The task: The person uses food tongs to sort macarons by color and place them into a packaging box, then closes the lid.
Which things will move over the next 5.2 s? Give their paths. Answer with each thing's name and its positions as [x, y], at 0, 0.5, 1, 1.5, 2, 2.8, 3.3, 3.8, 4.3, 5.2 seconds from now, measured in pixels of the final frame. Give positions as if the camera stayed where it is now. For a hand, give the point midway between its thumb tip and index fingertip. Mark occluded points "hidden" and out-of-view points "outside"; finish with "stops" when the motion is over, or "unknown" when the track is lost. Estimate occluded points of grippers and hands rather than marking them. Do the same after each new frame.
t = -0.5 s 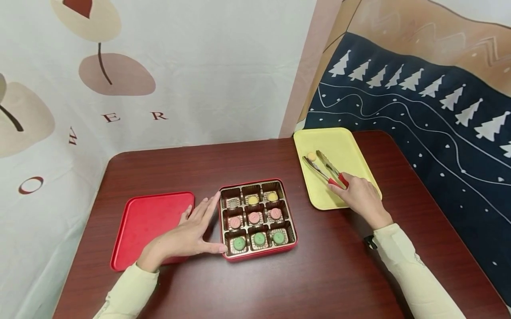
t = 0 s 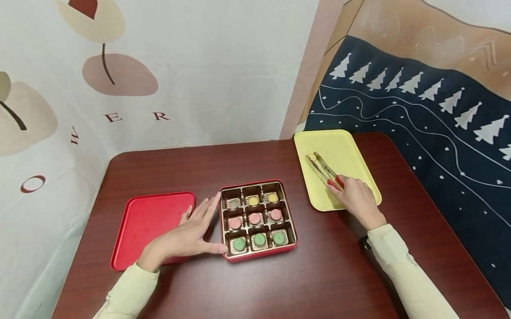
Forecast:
red-handled metal tongs: [331, 176] [335, 178] [336, 178] [322, 179] [296, 189] [263, 207] [258, 208] [257, 209] [261, 210] [304, 196]
yellow macaron: [312, 158] [317, 160] [318, 161] [296, 166] [272, 172] [237, 193] [233, 195] [232, 198] [235, 203] [235, 203]
right hand: [328, 190] [330, 188] [331, 186] [317, 192] [290, 199] [260, 211] [257, 214] [259, 218] [262, 221] [301, 204]

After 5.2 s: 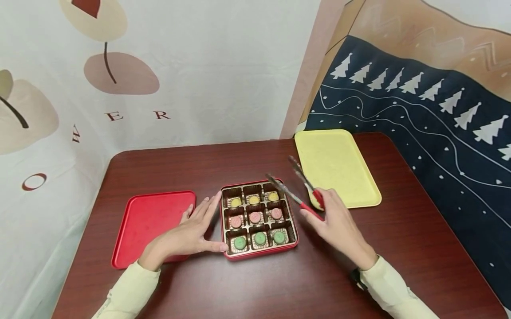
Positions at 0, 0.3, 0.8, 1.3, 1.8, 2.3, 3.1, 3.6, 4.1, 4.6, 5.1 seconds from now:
red-handled metal tongs: [304, 195] [344, 184] [375, 177] [390, 177] [395, 180] [394, 182] [395, 185] [405, 189] stops
right hand: [302, 203] [339, 192] [374, 186] [384, 190] [387, 193] [389, 193] [392, 186] [363, 176] [278, 173] [208, 200] [186, 216]

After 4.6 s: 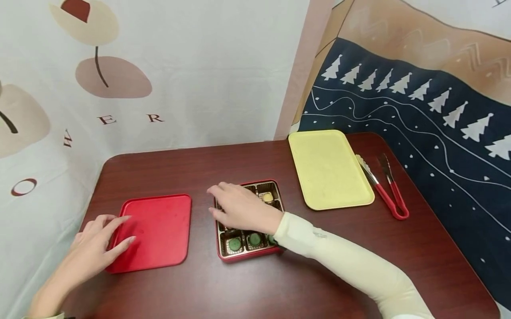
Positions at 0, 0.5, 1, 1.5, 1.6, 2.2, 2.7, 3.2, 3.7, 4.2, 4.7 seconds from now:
red square box lid: [150, 233] [151, 232] [150, 233] [149, 233] [148, 231] [164, 214] [212, 191] [236, 176] [244, 189] [251, 205] [253, 214]
left hand: [126, 232] [121, 236] [110, 235] [107, 236] [105, 235] [122, 217] [168, 195] [192, 188] [195, 190] [216, 207] [218, 217]
right hand: [202, 202] [180, 218] [181, 219] [180, 217] [179, 213] [191, 194] [238, 174] [268, 170] [276, 188] [277, 207] [277, 211]

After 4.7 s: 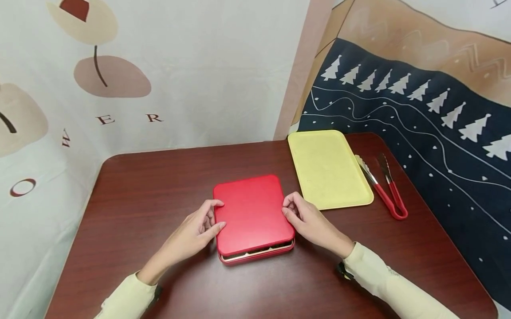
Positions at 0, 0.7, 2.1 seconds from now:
left hand: [218, 217] [215, 242] [211, 230]
right hand: [277, 212] [282, 233] [280, 218]

